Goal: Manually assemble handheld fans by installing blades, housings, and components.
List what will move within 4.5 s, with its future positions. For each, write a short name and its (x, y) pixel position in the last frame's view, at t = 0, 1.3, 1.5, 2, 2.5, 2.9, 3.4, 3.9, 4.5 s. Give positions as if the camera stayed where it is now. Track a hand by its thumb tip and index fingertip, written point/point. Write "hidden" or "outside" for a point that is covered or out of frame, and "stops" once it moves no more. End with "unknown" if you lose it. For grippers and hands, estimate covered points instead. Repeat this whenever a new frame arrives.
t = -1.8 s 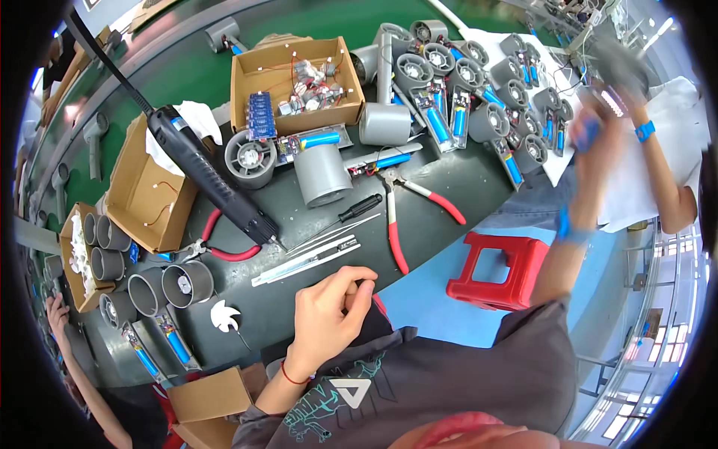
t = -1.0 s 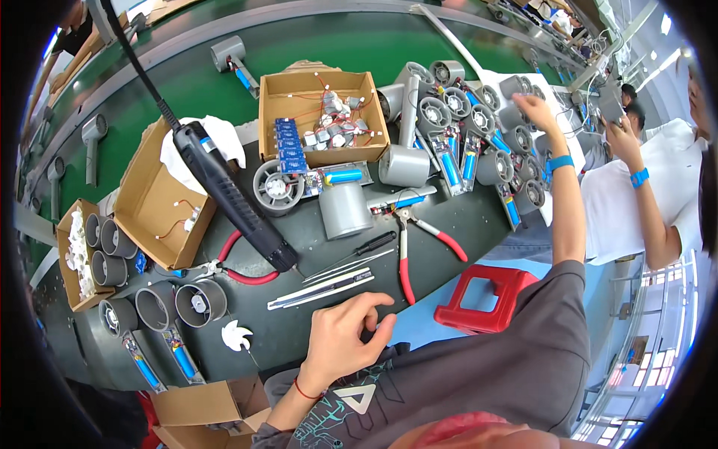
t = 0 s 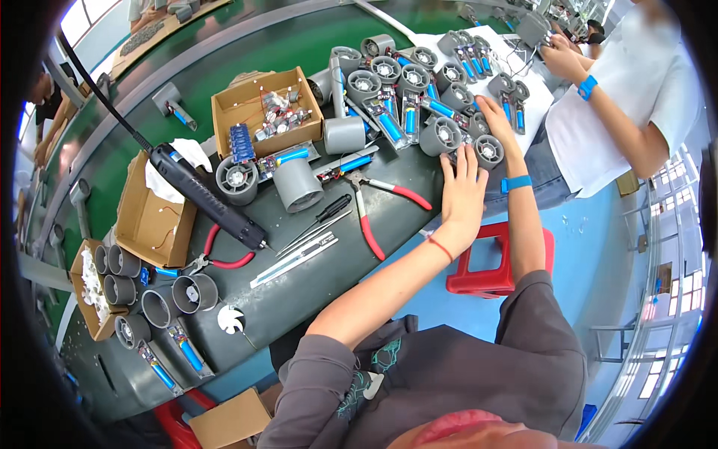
white plastic fan blade: (230, 320) (230, 320) (230, 320) (230, 320) (230, 320) (230, 320) (241, 321) (240, 326) (254, 332)
silver utility knife: (294, 259) (294, 259) (294, 259) (294, 259) (294, 259) (294, 259) (293, 274) (313, 262) (327, 281)
grey fan body with blue battery: (447, 144) (404, 149) (405, 144) (392, 152) stops
grey fan body with blue battery: (487, 150) (438, 172) (435, 176) (428, 181) stops
left hand: (481, 204)/(477, 168) (388, 194)/(400, 168) (396, 187)/(402, 160) (380, 268)/(373, 231) (357, 311)/(344, 281) (337, 346)/(322, 322) (257, 326)/(222, 312) (231, 331)/(242, 304) (235, 320)/(254, 309)
right hand: (477, 99)/(473, 97) (476, 140)/(479, 128) (462, 161)/(472, 138) (382, 207)/(381, 184) (349, 241)/(344, 219) (317, 265)/(297, 251) (293, 287)/(274, 277) (295, 293)/(281, 279) (293, 310)/(302, 314)

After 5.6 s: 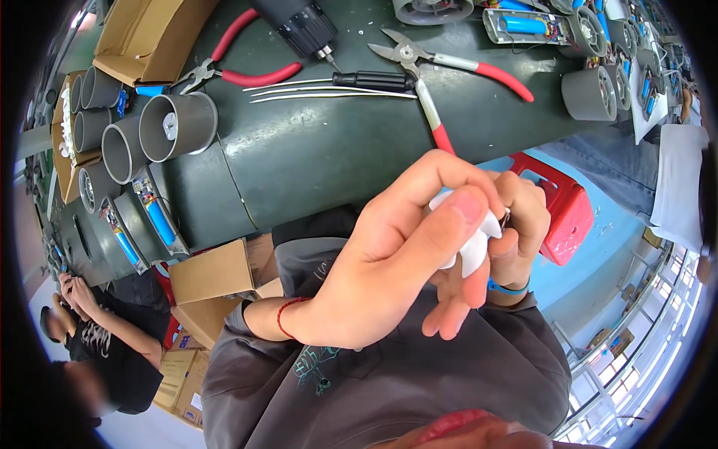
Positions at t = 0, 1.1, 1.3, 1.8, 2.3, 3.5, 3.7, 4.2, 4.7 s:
white plastic fan blade: (468, 231) (487, 238) (486, 240) (485, 239) (488, 243) (445, 202) (429, 218) (413, 226) (414, 229)
silver utility knife: (504, 220) (514, 230) (516, 230) (517, 227) (518, 229) (526, 226) (528, 220) (487, 203) (493, 214)
left hand: (459, 181)/(490, 207) (471, 183)/(500, 211) (468, 180)/(496, 210) (475, 207)/(494, 220) (476, 208)/(498, 227) (444, 205)/(462, 182) (438, 232)/(441, 168) (397, 205)/(436, 191) (402, 203)/(444, 200)
right hand: (473, 256)/(475, 213) (489, 260)/(491, 214) (487, 259)/(494, 211) (480, 248)/(494, 212) (484, 252)/(494, 214) (460, 227)/(482, 206) (457, 210)/(479, 195) (432, 235)/(441, 193) (426, 243)/(442, 201)

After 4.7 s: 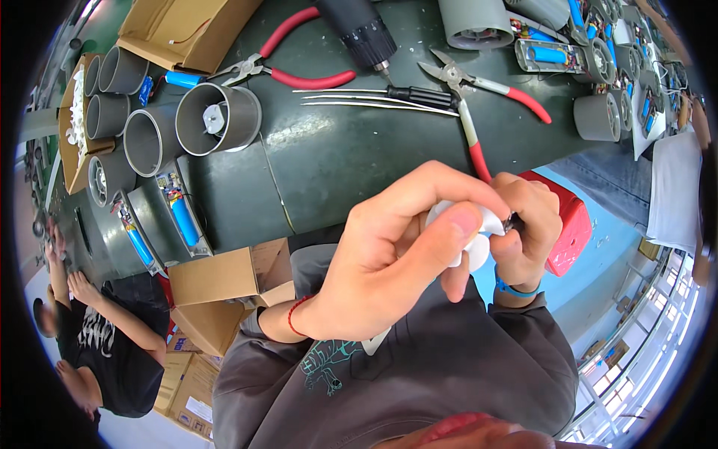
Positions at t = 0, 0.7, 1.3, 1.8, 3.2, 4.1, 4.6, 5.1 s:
white plastic fan blade: (470, 231) (475, 232) (475, 232) (469, 218) (463, 241) (454, 243) (454, 239) (450, 245)
silver utility knife: (513, 222) (511, 216) (512, 217) (513, 231) (497, 230) (498, 229) (496, 216) (494, 226)
left hand: (464, 208)/(490, 207) (462, 208)/(490, 203) (463, 209)/(490, 204) (455, 200)/(482, 186) (459, 213)/(476, 216) (460, 216)/(475, 224) (454, 209)/(473, 218) (461, 223)/(471, 229)
right hand: (468, 245)/(477, 209) (476, 233)/(489, 196) (479, 231)/(490, 203) (477, 252)/(484, 214) (461, 238)/(474, 219) (458, 242)/(477, 218) (459, 232)/(470, 204) (458, 246)/(470, 220)

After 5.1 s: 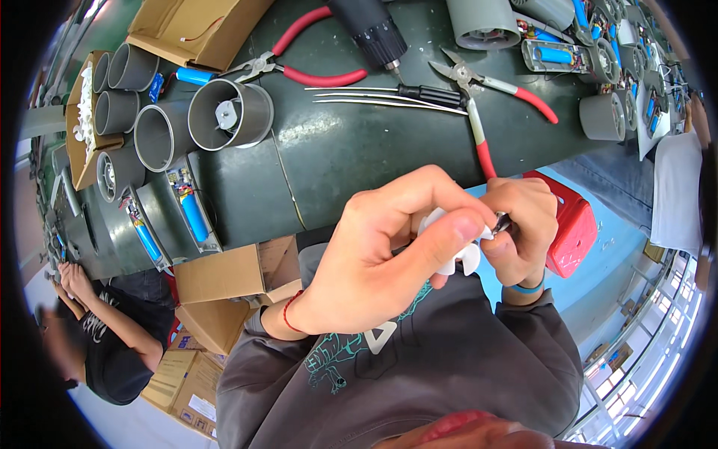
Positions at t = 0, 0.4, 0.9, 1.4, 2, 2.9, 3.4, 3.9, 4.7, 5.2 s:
white plastic fan blade: (459, 240) (464, 242) (473, 242) (473, 240) (476, 238) (509, 242) (500, 239) (497, 238) stops
silver utility knife: (501, 223) (502, 225) (504, 219) (504, 223) (544, 227) (534, 223) (524, 229) (520, 220) (517, 230) (518, 220)
left hand: (469, 218)/(479, 225) (470, 213)/(481, 226) (461, 204)/(487, 217) (459, 208)/(487, 218) (467, 231)/(483, 192) (508, 223)/(511, 217) (501, 221)/(504, 223) (483, 211)/(492, 218) (495, 221)/(498, 223) (483, 210)/(493, 217)
right hand: (466, 242)/(478, 218) (467, 242)/(486, 221) (471, 229)/(481, 207) (469, 233)/(488, 212) (497, 220)/(505, 212) (510, 243)/(507, 215) (496, 244)/(505, 228) (494, 231)/(499, 208) (489, 244)/(498, 227) (489, 233)/(495, 205)

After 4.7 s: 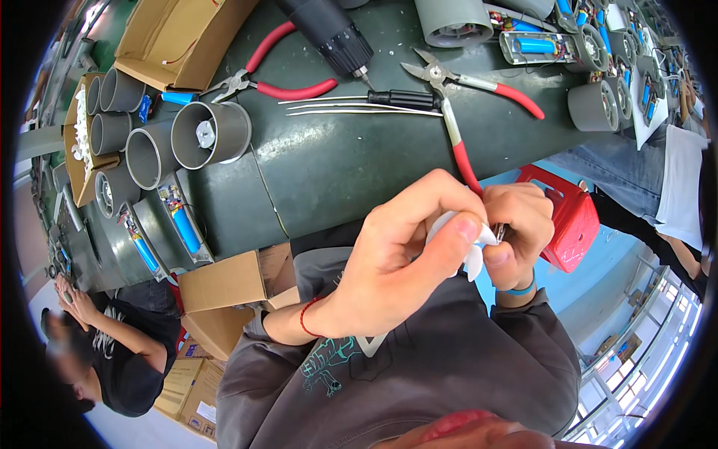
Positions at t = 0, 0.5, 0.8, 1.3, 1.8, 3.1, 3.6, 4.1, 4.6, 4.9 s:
white plastic fan blade: (467, 244) (470, 242) (475, 242) (470, 221) (456, 235) (458, 228) (465, 231) (461, 235) (455, 233) (407, 208)
silver utility knife: (499, 232) (500, 222) (503, 225) (518, 234) (503, 216) (492, 228) (501, 219) (499, 219) (494, 221) (522, 153)
left hand: (469, 226)/(475, 227) (456, 215)/(470, 220) (461, 218)/(475, 223) (451, 206)/(464, 198) (447, 217)/(465, 210) (443, 206)/(464, 211) (451, 209)/(470, 209) (447, 213)/(468, 214) (436, 209)/(457, 212) (393, 202)/(419, 189)
right hand: (468, 248)/(481, 230) (468, 237)/(477, 207) (471, 237)/(482, 214) (474, 224)/(487, 212) (478, 241)/(474, 209) (454, 230)/(474, 212) (463, 229)/(478, 202) (464, 230)/(476, 204) (455, 227)/(472, 206) (498, 138)/(506, 118)

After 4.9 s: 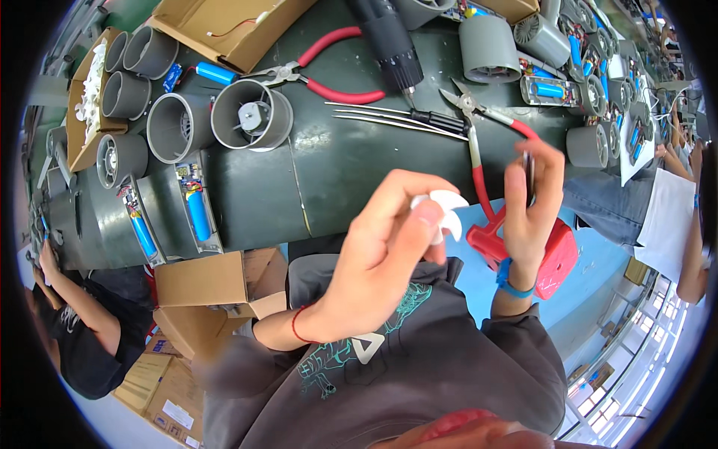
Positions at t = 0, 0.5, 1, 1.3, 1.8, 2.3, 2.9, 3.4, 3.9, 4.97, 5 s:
white plastic fan blade: (442, 214) (405, 183) (417, 184) (401, 199) (360, 184) (357, 137) (318, 144) (321, 146) hidden (311, 140) (312, 141)
silver utility knife: (530, 180) (511, 151) (491, 123) (486, 128) (486, 128) (486, 128) (486, 128) (486, 128) (486, 128) hidden hidden
grey cylindrical motor housing: (251, 114) (251, 114) (251, 114) (251, 114) (251, 114) (321, 135) (329, 142) (330, 142) (296, 150) (330, 137) (329, 138)
left hand: (433, 208)/(452, 199) (398, 192)/(405, 155) (413, 193)/(412, 169) (424, 213)/(404, 161) (290, 157)/(219, 111) (338, 172)/(290, 120) (345, 179)/(302, 126) (347, 180)/(304, 126) (330, 183)/(288, 136) (349, 170)/(300, 124) (351, 170)/(299, 123)
right hand: (512, 165)/(519, 149) (495, 146)/(496, 113) (495, 133)/(492, 107) (435, 216)/(411, 183) (371, 209)/(356, 169) (384, 177)/(350, 108) (352, 167)/(314, 132) (359, 155)/(321, 128) (347, 167)/(336, 149) (348, 156)/(372, 150) (352, 160)/(374, 154)

